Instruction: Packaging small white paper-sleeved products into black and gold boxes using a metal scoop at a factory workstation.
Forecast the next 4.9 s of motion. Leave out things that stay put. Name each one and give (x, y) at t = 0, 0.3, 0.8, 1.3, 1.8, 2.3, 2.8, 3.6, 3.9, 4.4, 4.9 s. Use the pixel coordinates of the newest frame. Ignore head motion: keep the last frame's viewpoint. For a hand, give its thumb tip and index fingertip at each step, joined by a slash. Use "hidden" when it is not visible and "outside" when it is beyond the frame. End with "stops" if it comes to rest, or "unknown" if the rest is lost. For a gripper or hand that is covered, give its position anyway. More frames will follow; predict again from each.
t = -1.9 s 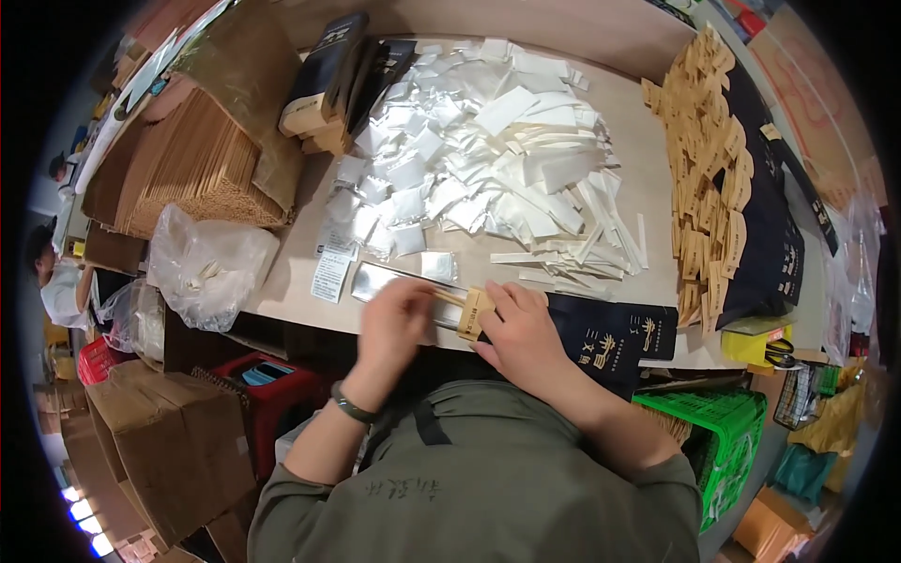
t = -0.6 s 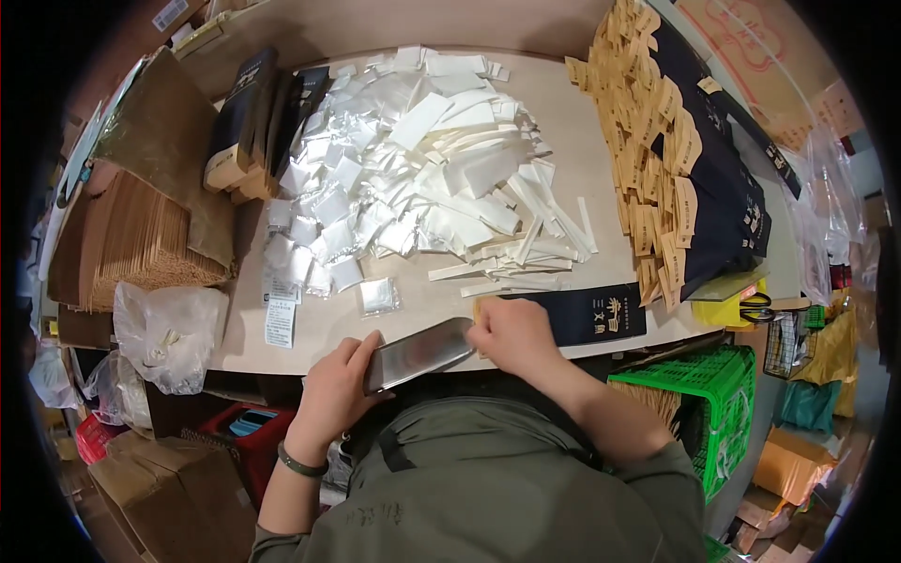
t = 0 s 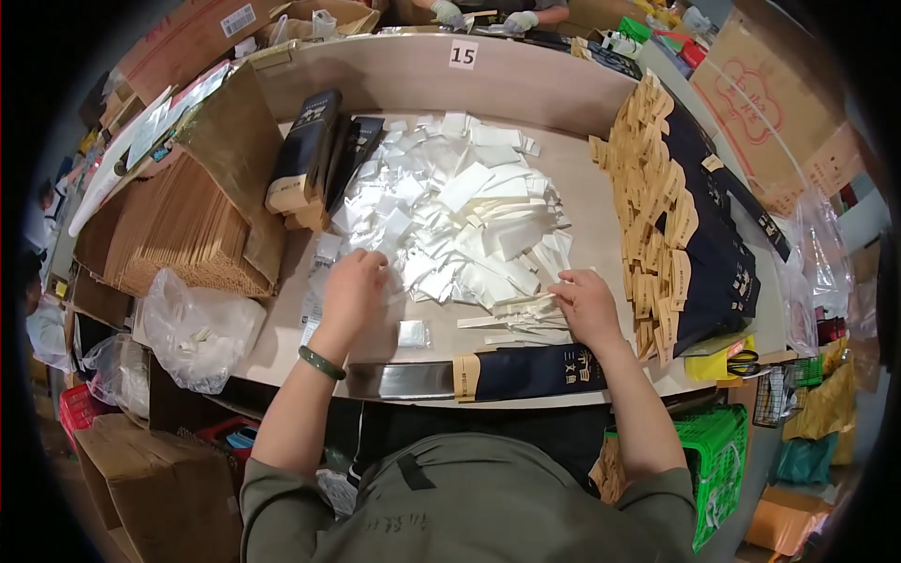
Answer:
metal scoop: (408, 380) (408, 380) (408, 380) (408, 380) (408, 380) (408, 380) (413, 314) (433, 388) (399, 375) stops
black and gold sleeve: hidden hidden hidden hidden hidden (591, 361) (591, 361) (566, 365) (525, 371) stops
pair of wooden chopsticks: hidden hidden hidden hidden (374, 381) (423, 360) hidden hidden hidden hidden hidden
small clear square packet: hidden (381, 259) (405, 356) hidden hidden hidden hidden hidden hidden hidden hidden
small clear square packet: (412, 334) (412, 334) (412, 334) (412, 334) (412, 334) (412, 334) (412, 334) (412, 334) (413, 333) (421, 377) (403, 373)
white napkin and wrapped toothpick: hidden (513, 271) (488, 268) (402, 381) (401, 383) (421, 370) hidden hidden hidden hidden hidden
left hand: (385, 280)/(383, 263) (382, 249)/(377, 245) (400, 371)/(400, 358) (200, 223)/(201, 223) (311, 393)/(313, 390) (399, 365)/(397, 353) (397, 372)/(373, 358) (405, 424)/(393, 365) (416, 346)/(411, 312) (395, 379)/(396, 372) (199, 235)/(196, 239)
right hand: (557, 298)/(552, 291) (527, 275)/(531, 274) (499, 284)/(508, 281) (428, 381)/(427, 373) (472, 402)/(471, 380) (461, 401)/(460, 373) (628, 244)/(637, 237) (483, 370)/(489, 369) (477, 331)/(483, 331) (534, 241)/(532, 239) (471, 288)/(481, 286)

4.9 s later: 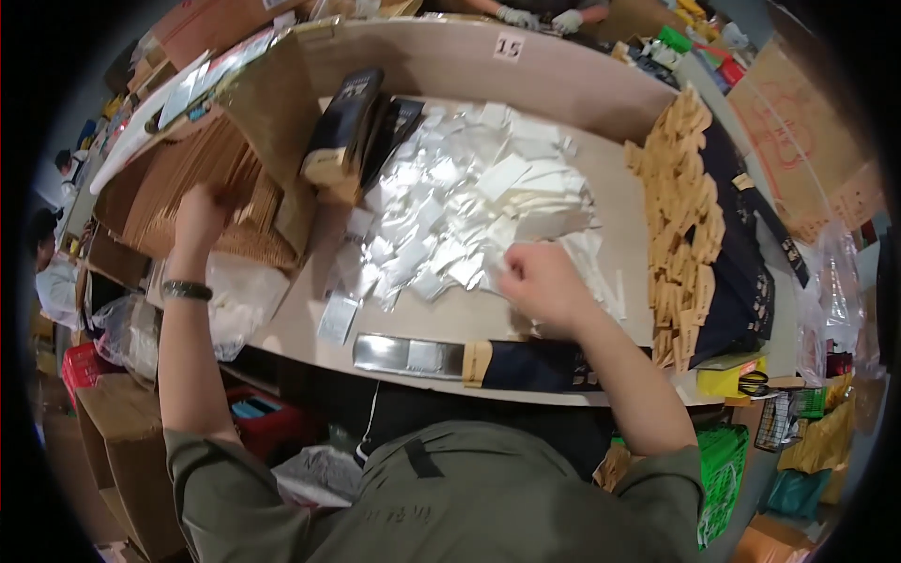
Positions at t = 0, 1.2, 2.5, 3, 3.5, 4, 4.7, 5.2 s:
metal scoop: (411, 356) (411, 356) (540, 380) (455, 376) (429, 363) stops
black and gold sleeve: hidden hidden (611, 369) (586, 367) (556, 368) (556, 368) (556, 368) (568, 364)
white napkin and wrapped toothpick: (496, 267) (415, 350) hidden hidden hidden hidden hidden hidden
white napkin and wrapped toothpick: hidden hidden hidden hidden hidden (543, 231) (429, 362) (428, 364)
left hand: (229, 200)/(225, 204) (330, 359)/(327, 359) (508, 430)/(520, 380) (420, 408)/(425, 353) (429, 293)/(437, 264) (425, 370)/(429, 352) (240, 186)/(240, 183) (312, 353)/(314, 351)
right hand: (502, 280)/(512, 279) (474, 386)/(482, 362) (519, 391)/(529, 371) (503, 360)/(513, 365) (588, 298)/(590, 289) (556, 242)/(558, 237) (453, 377)/(459, 374) (485, 390)/(495, 372)

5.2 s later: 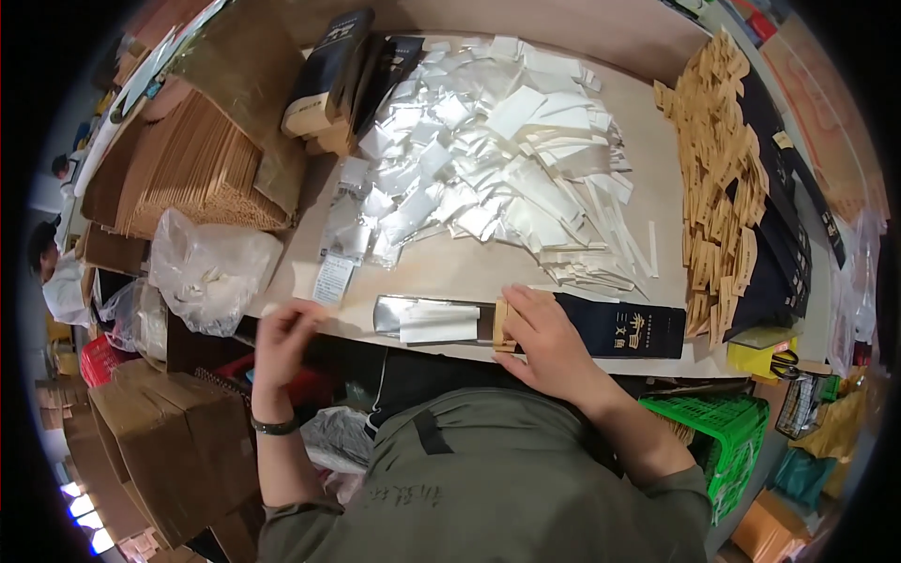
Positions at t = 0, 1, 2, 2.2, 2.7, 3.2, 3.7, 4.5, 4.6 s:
metal scoop: (434, 320) (471, 319) (470, 330) (473, 317) (445, 313) stops
black and gold sleeve: (594, 328) (673, 329) hidden hidden hidden hidden hidden hidden hidden
black and gold sleeve: hidden hidden (610, 326) (584, 324) (584, 324) (584, 324) (584, 324) (593, 326) (584, 332)
pair of wooden chopsticks: hidden hidden hidden hidden hidden hidden hidden (436, 311) (467, 325)
small clear square packet: hidden hidden hidden hidden (423, 214) (449, 310) hidden hidden hidden
white napkin and wrapped toothpick: hidden hidden hidden hidden hidden (554, 185) (441, 315) (443, 317) hidden
left hand: (312, 318)/(315, 316) (425, 320)/(432, 290) (424, 367)/(431, 304) (451, 336)/(458, 278) (426, 215)/(425, 189) (435, 320)/(444, 303) (221, 154)/(218, 148) (363, 315)/(364, 308) (437, 320)/(442, 311)
right hand: (502, 354)/(513, 334) (525, 344)/(516, 306) (511, 322)/(520, 324) (535, 281)/(542, 279) (616, 229)/(618, 225) (572, 193)/(576, 193) (466, 320)/(473, 311) (510, 350)/(515, 320) (495, 353)/(502, 325)

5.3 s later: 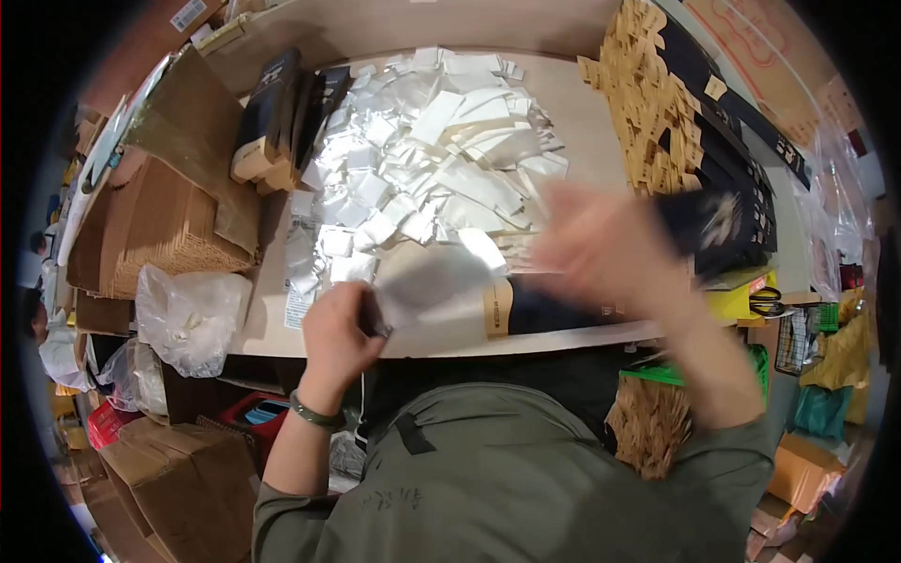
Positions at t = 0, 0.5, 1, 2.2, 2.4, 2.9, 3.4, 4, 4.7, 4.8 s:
metal scoop: (434, 281) (504, 305) (437, 327) (403, 310) (403, 310) (403, 310) (403, 310) (437, 261) (448, 305) (447, 308)
black and gold sleeve: (556, 305) (594, 308) (567, 304) (547, 306) (547, 306) (547, 306) (553, 318) hidden hidden hidden
pair of wooden chopsticks: hidden hidden hidden hidden hidden (316, 290) (428, 307) hidden hidden hidden
white napkin and wrapped toothpick: hidden hidden hidden (507, 184) (430, 264) (396, 308) (426, 298) hidden hidden hidden
left hand: (383, 321)/(368, 299) (474, 362)/(465, 334) (415, 367)/(410, 307) (175, 218)/(169, 205) (190, 210)/(189, 200) (280, 321)/(285, 325) (395, 305)/(390, 292) (411, 316)/(375, 299) (416, 356)/(399, 311) (414, 360)/(399, 313)
right hand: (545, 258)/(564, 260) (509, 341)/(512, 308) (468, 316)/(477, 318) (519, 201)/(524, 200) (452, 269)/(459, 264) (430, 321)/(438, 308) (471, 344)/(474, 313) (607, 198)/(615, 202) (497, 311)/(514, 307) (495, 307)/(511, 304)

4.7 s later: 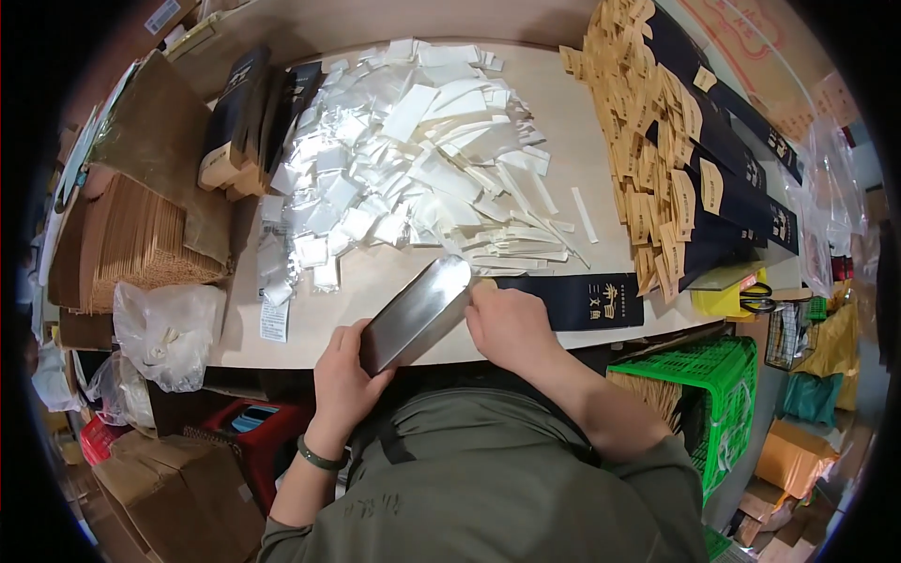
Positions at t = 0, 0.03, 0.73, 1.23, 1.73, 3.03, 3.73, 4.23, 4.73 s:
metal scoop: (417, 312) (416, 315) (385, 333) (385, 333) (385, 333) (385, 333) (374, 333) (378, 318) (379, 315)
black and gold sleeve: (563, 301) (564, 301) (539, 312) (539, 312) (539, 312) (527, 313) (546, 337) (717, 176) (695, 120)
small clear square packet: hidden hidden hidden (376, 330) (402, 329) hidden hidden hidden hidden
white napkin and wrapped toothpick: hidden hidden hidden (468, 289) (482, 196) (373, 324) hidden hidden hidden
left hand: (389, 365)/(369, 321) (387, 369)/(368, 323) (331, 270)/(320, 251) (376, 338)/(375, 318) (265, 279)/(258, 262) (295, 337)/(290, 339) (375, 343)/(358, 309) (372, 353)/(348, 332) (387, 367)/(363, 360)
right hand: (468, 314)/(486, 308) (466, 311)/(483, 305) (576, 242)/(588, 241) (494, 297)/(497, 291) (490, 202)/(493, 200) (455, 355)/(459, 328) (411, 361)/(411, 346) (693, 140)/(710, 130) (720, 117)/(724, 115)

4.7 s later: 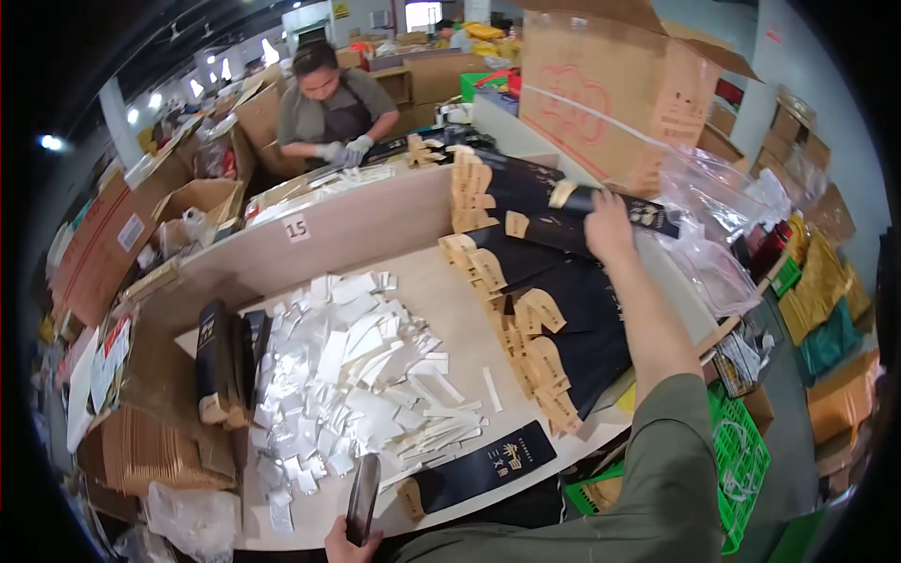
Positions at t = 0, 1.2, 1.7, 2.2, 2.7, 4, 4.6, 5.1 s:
metal scoop: (363, 500) (393, 486) (378, 511) (378, 511) (378, 511) (378, 511) (395, 491) (390, 494)
black and gold sleeve: (476, 472) (477, 462) (450, 480) (450, 480) (450, 480) (457, 482) hidden hidden
black and gold sleeve: (617, 208) (598, 201) stops
small clear square packet: hidden hidden (340, 462) (363, 513) (357, 514) hidden hidden hidden
white napkin and wrapped toothpick: hidden hidden hidden (375, 392) (344, 486) hidden hidden hidden
left hand: (377, 536)/(357, 534) (378, 526)/(349, 496) (357, 477)/(337, 447) (359, 518)/(357, 497) (166, 447)/(161, 448) (375, 511)/(373, 498) (393, 537)/(377, 518) (374, 533)/(344, 501)
right hand: (582, 217)/(586, 212) (416, 492)/(436, 491) (421, 459)/(425, 450) (397, 396)/(406, 393) (362, 483)/(367, 477) (410, 521)/(396, 499) (491, 423)/(487, 406) (409, 494)/(426, 489)

